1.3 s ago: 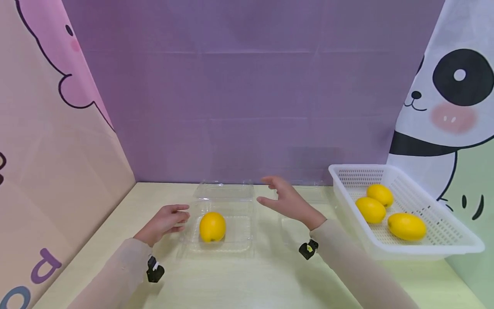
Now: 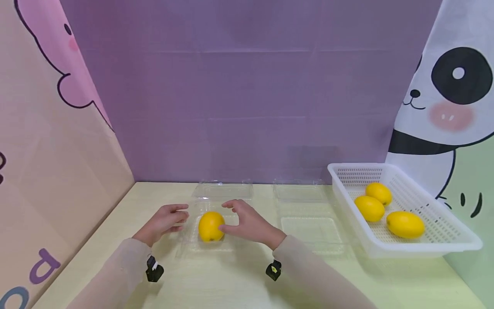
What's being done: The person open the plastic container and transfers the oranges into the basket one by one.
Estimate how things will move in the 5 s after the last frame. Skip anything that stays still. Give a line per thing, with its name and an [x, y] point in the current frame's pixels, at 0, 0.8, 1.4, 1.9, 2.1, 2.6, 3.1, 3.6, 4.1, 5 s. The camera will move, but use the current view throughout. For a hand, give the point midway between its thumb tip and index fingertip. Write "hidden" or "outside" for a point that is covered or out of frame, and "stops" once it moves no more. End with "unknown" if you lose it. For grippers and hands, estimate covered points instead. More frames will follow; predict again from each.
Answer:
round orange fruit: [211, 227] [211, 227] [210, 226] [210, 225] [210, 225] [210, 225] [210, 224] [211, 218] [219, 213] [240, 203]
right hand: [215, 215] [206, 220] [203, 222] [202, 222] [203, 221] [202, 222] [202, 221] [203, 216] [211, 212] [231, 201]

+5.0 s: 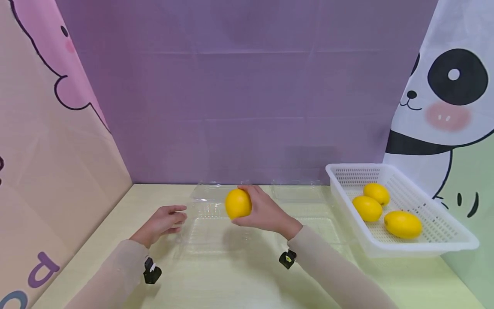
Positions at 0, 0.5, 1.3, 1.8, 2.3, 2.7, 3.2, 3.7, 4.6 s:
round orange fruit: [239, 204] [251, 200] [267, 197] [280, 194] [293, 194] [303, 194] [318, 194] [334, 193] [359, 196]
right hand: [230, 202] [241, 198] [257, 195] [269, 193] [282, 192] [291, 192] [306, 192] [321, 190] [345, 193]

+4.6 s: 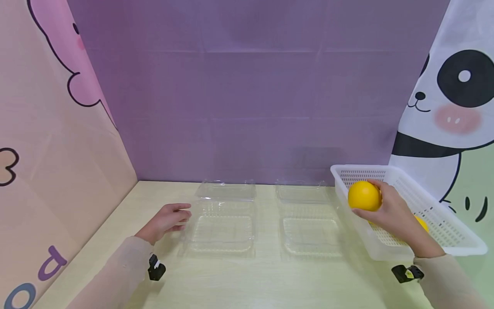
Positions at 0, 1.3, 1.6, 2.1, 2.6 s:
round orange fruit: [364, 197] [383, 225] [393, 236] stops
right hand: [350, 194] [368, 201] [365, 197] [357, 196] [349, 193]

